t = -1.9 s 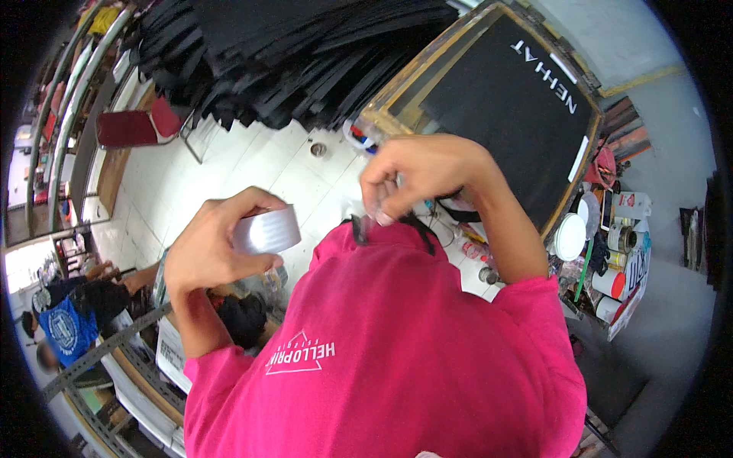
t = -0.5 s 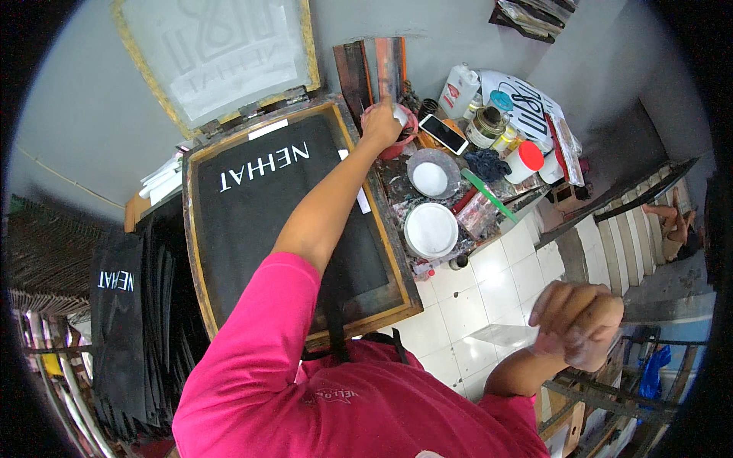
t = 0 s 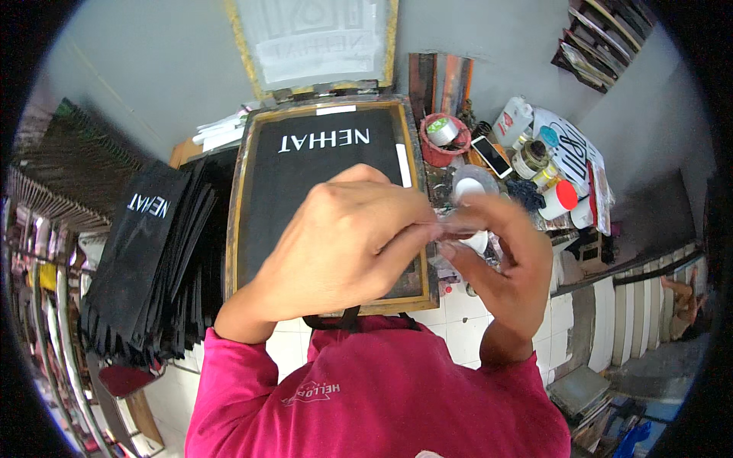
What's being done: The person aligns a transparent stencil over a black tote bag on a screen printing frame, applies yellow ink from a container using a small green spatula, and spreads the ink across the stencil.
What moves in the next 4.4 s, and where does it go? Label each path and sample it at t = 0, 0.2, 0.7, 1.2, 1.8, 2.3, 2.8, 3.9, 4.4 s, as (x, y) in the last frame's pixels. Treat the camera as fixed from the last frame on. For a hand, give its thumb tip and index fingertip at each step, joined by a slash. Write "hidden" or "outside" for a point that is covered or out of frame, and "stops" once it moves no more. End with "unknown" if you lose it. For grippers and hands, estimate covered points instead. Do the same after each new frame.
strip of clear tape: (449, 227) (393, 211) (303, 263) (328, 336) (318, 359) (296, 345) (314, 356) (316, 351) (319, 350)
left hand: (429, 246)/(428, 226) (366, 227)/(362, 219) (217, 272)/(221, 275) (265, 353)/(275, 364) (276, 379)/(278, 391) (250, 354)/(254, 366) (250, 365)/(248, 350) (240, 369)/(245, 358) (261, 371)/(263, 358)
right hand: (449, 249)/(459, 200) (400, 237)/(400, 190) (394, 265)/(388, 257) (389, 302)/(395, 306) (381, 346)/(388, 352) (361, 323)/(369, 328) (372, 354)/(375, 360) (377, 341)/(384, 344) (381, 342)/(386, 345)

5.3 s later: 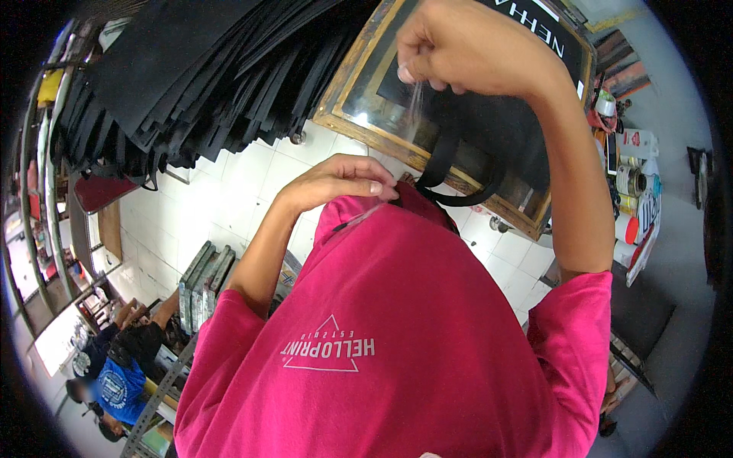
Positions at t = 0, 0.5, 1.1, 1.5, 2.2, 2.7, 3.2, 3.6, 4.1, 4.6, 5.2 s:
strip of clear tape: (407, 149) (409, 120) (407, 210) (429, 152) (410, 210) (429, 170) (409, 211) (461, 141) (571, 41) outside outside
left hand: (379, 183)/(391, 182) (319, 167)/(322, 184) (347, 206)/(327, 220) (338, 123)/(312, 143) (347, 207)/(332, 221) (352, 141)/(328, 158) (347, 212)/(331, 226) (368, 103)/(337, 118) outside outside outside
right hand: (434, 65)/(434, 70) (505, 104)/(507, 109) (477, 252)/(473, 253) (527, 177)/(525, 175) (477, 244)/(489, 235) (510, 190)/(527, 193) (467, 254)/(481, 255) (534, 188)/(549, 184) (630, 115)/(629, 113) (622, 39)/(619, 39) (610, 11)/(610, 15)

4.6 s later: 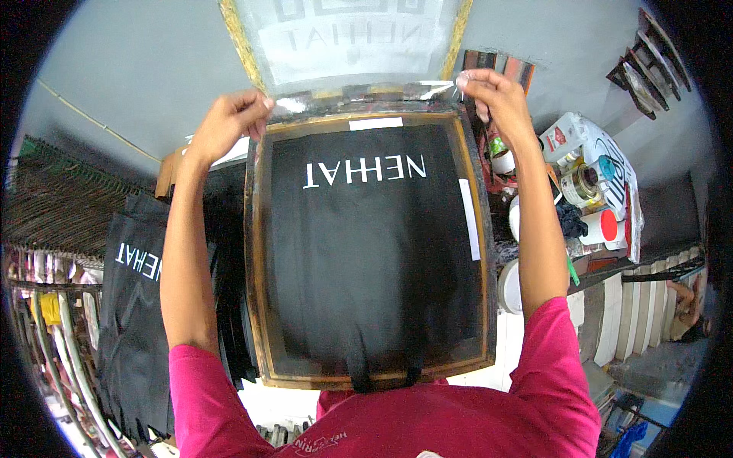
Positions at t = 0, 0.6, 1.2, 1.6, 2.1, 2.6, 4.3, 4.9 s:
strip of clear tape: (364, 96) (354, 59) (355, 57) (355, 56) (356, 54) (355, 53) (351, 60) (352, 54)
left hand: (272, 100)/(262, 122) (278, 52)/(269, 73) (280, 47)/(270, 67) (279, 48)/(269, 68) (278, 49)/(270, 69) (280, 46)/(271, 67) (358, 108)/(360, 64) (420, 85)/(424, 44)
right hand: (462, 81)/(461, 80) (435, 46)/(440, 47) (435, 41)/(438, 43) (434, 42)/(438, 44) (433, 40)/(438, 44) (434, 39)/(439, 43) (460, 90)/(459, 94) (457, 87)/(457, 93)

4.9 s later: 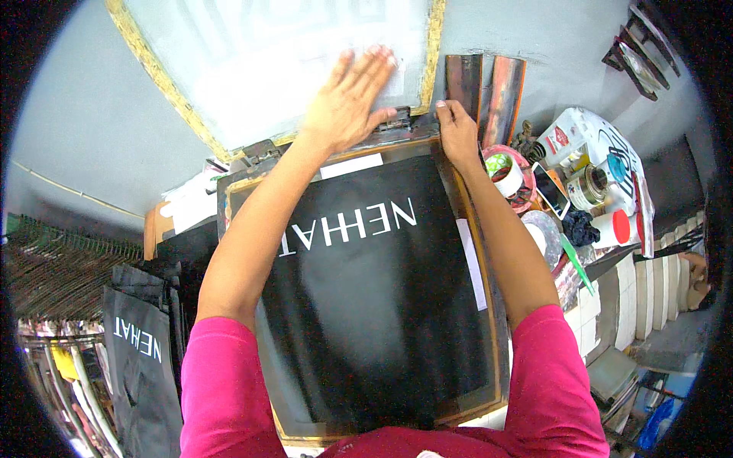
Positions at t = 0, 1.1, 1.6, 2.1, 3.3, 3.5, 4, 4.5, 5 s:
hinged printing screen with stencil: (286, 46) (286, 46) (286, 46) (286, 46) (270, 113) (291, 306) (361, 277) (364, 281) (358, 288)
left hand: (396, 111)/(394, 58) (373, 257)/(352, 228) (392, 187)/(358, 159) (298, 222)/(284, 184) outside/(217, 437) outside/(167, 440) (285, 340)/(266, 307) (325, 283)/(294, 245) (326, 292)/(294, 253)
right hand: (441, 102)/(442, 107) (499, 191)/(498, 168) (518, 372)/(516, 361) (622, 184)/(622, 145) unknown

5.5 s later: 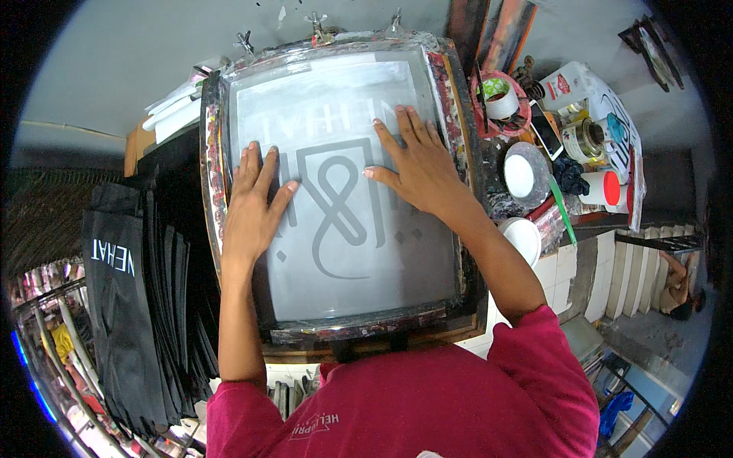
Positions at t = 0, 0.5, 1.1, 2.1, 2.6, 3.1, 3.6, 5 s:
left hand: (295, 187)/(270, 153) (287, 342)/(245, 321) (307, 352)/(280, 347) (346, 349)/(349, 355) (343, 351)/(347, 357) (259, 287)/(250, 266) (241, 194)/(248, 150) (220, 193)/(262, 148)
right hand: (367, 173)/(382, 122) (358, 169)/(374, 116) (294, 197)/(276, 150) (292, 197)/(274, 148) (294, 199)/(275, 151) (397, 269)/(394, 235) (372, 344)/(441, 325) (352, 361)/(409, 344)

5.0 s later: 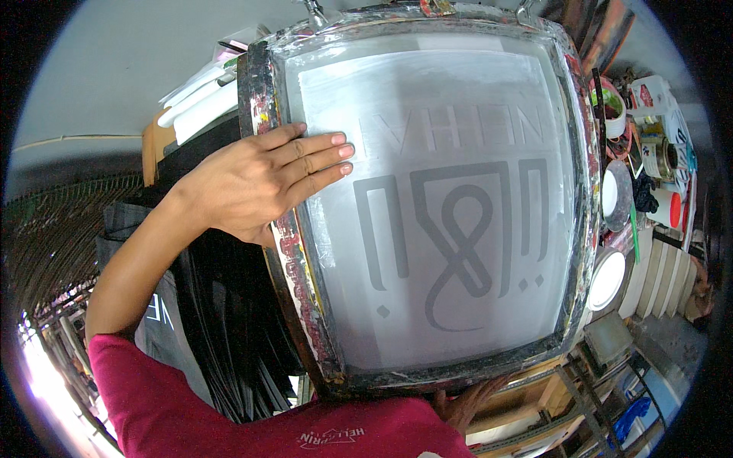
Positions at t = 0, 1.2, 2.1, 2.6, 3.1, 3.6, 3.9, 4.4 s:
left hand: (278, 226)/(339, 163) (282, 238)/(334, 165) (282, 235)/(338, 162) (274, 223)/(336, 162) (277, 232)/(332, 164) (339, 195)/(333, 161) (500, 181)/(498, 108) (501, 242)/(470, 165)
right hand: (435, 390)/(495, 371) (433, 390)/(492, 373) (434, 391)/(494, 372) (435, 387)/(492, 373) (437, 389)/(492, 374) (482, 381)/(518, 368) (532, 362)/(546, 354) (501, 364)/(514, 340)

